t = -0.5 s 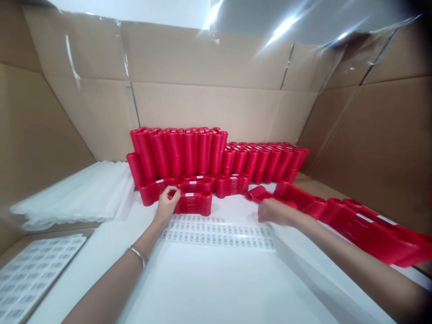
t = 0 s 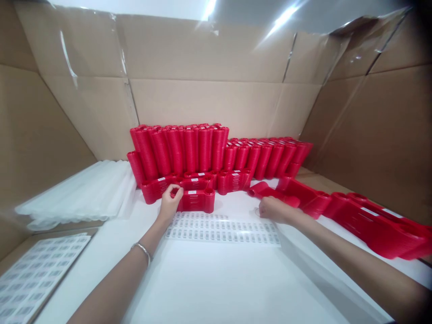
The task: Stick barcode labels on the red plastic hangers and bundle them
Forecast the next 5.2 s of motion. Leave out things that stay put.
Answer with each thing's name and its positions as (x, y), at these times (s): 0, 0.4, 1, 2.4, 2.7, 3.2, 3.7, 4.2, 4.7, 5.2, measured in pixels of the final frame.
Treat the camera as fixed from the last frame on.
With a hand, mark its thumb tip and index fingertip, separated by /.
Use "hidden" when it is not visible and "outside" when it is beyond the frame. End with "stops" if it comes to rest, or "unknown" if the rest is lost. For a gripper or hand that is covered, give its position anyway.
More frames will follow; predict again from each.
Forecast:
thin rubber band: (257, 212) (245, 191) (210, 193) (212, 200) (212, 201) (211, 200) (213, 199) (216, 202) stops
left hand: (182, 189)/(181, 191) (182, 190)/(182, 191) (182, 190)/(182, 191) (184, 205)/(178, 185) (193, 205)/(196, 196) (198, 206)/(196, 202) (201, 206)/(206, 190) (184, 219)/(168, 191) (184, 228)/(171, 203) (186, 212)/(168, 191)
right hand: (265, 216)/(271, 217) (248, 192)/(245, 190) (210, 202)/(206, 183) (210, 216)/(203, 196) (211, 216)/(204, 198) (212, 217)/(206, 187) (213, 214)/(205, 193) (215, 217)/(208, 199) (215, 215)/(208, 199) (217, 217)/(209, 203)

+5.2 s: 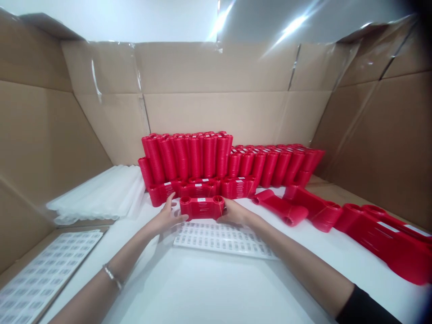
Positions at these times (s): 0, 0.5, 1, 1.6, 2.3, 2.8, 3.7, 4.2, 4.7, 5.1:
thin rubber band: (220, 208) (218, 207) (218, 207) (217, 207) (217, 206) (216, 206) (213, 200) (214, 198) (208, 192) (211, 197)
left hand: (187, 216)/(172, 195) (192, 217)/(190, 196) (191, 216)/(190, 201) (208, 215)/(211, 210) (208, 213)/(209, 207) (210, 213)/(211, 207) (205, 209)/(207, 204) (209, 207)/(211, 199) (208, 202)/(206, 182) (208, 206)/(209, 189)

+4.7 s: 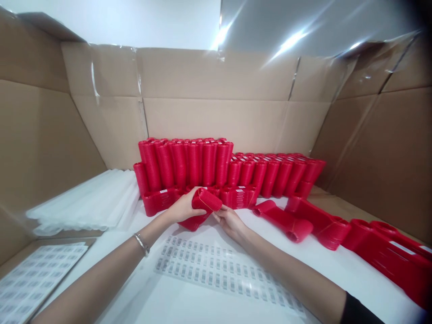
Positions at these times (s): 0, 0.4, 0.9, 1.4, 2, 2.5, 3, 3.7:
stack of red plastic hangers: (201, 210) (203, 212) (200, 217) (162, 215) (149, 210) (154, 210) stops
stack of red plastic hangers: (283, 221) (283, 221) (283, 221) (283, 221) (283, 221) (263, 219) (270, 226) (247, 217)
thin rubber band: (208, 202) (211, 208) (214, 217) (177, 213) hidden hidden hidden hidden
left hand: (207, 213)/(206, 191) (207, 218)/(209, 198) (194, 219)/(197, 200) (151, 221)/(149, 204) (141, 206)/(126, 191) (216, 224)/(220, 205) (264, 237)/(263, 210) (238, 225)/(240, 210)
right hand: (213, 214)/(212, 204) (222, 215)/(217, 204) (219, 221)/(216, 200) (180, 220)/(184, 213) (242, 229)/(234, 217) (276, 239)/(270, 219) (281, 245)/(272, 218) (260, 207)/(262, 211)

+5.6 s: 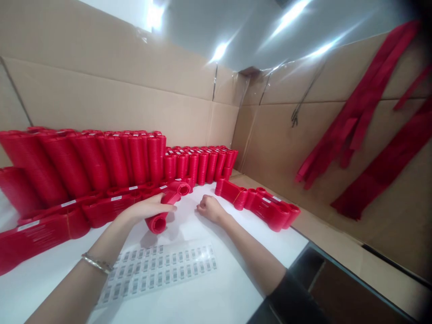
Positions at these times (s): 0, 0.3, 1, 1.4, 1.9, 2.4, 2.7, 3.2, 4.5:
stack of red plastic hangers: (167, 205) (165, 211) (166, 216) (163, 217) (162, 219) (156, 202) (153, 218) (153, 206) (125, 231)
left hand: (178, 208)/(174, 203) (172, 218)/(172, 212) (164, 224)/(163, 220) (160, 228)/(159, 221) (153, 225)/(157, 217) (150, 215)/(149, 186) (144, 234)/(143, 207) (142, 232)/(140, 211) (136, 210)/(130, 185)
right hand: (198, 207)/(204, 211) (190, 212)/(193, 180) (179, 231)/(174, 217) (177, 216)/(174, 189) (175, 219)/(170, 214) (177, 213)/(178, 208) (174, 223)/(170, 217) (172, 214)/(175, 211) (132, 251)/(132, 245)

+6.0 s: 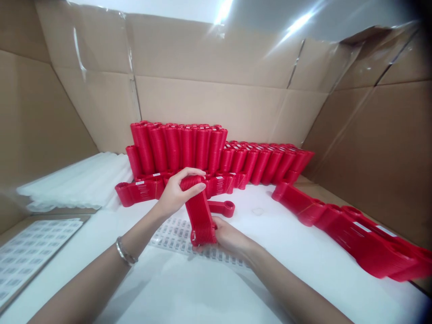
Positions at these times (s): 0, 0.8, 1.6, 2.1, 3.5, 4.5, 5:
stack of red plastic hangers: (199, 212) (219, 201) (206, 220) (210, 214) (210, 218) (206, 217) (207, 214)
small barcode label: hidden hidden (187, 226) hidden (212, 220) (207, 245) (208, 239)
left hand: (205, 185)/(204, 178) (203, 239)/(213, 222) (185, 230)/(187, 232) (211, 216)/(207, 222) (208, 207)/(202, 201) (186, 221)/(192, 220) (189, 221)/(186, 227)
right hand: (197, 240)/(193, 238) (227, 227)/(217, 224) (222, 244)/(213, 242) (223, 237)/(212, 232) (226, 241)/(218, 239) (226, 236)/(208, 225) (224, 234)/(208, 222)

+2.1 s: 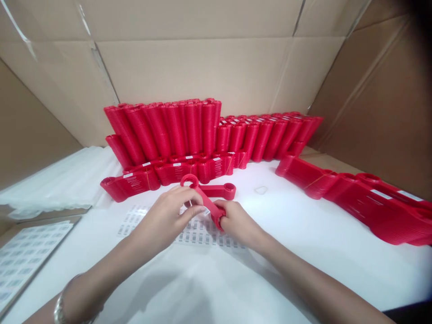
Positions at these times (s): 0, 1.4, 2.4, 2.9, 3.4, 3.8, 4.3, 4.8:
stack of red plastic hangers: (206, 202) (206, 207) (203, 204) (205, 201) (206, 193) stops
small barcode label: hidden (209, 207) (207, 234) (208, 227) (205, 221) (205, 222) (202, 225) (202, 227)
left hand: (204, 205)/(202, 212) (202, 195)/(195, 188) (182, 211)/(189, 209) (184, 211)/(182, 217) (211, 203)/(209, 208) (210, 199)/(207, 205) (206, 199)/(203, 206) (203, 196)/(192, 207)
right hand: (223, 223)/(210, 219) (226, 228)/(217, 227) (227, 222)/(206, 213) (225, 219)/(207, 209) (226, 212)/(210, 204) (228, 214)/(210, 203) (225, 217)/(207, 204) (226, 219)/(208, 208)

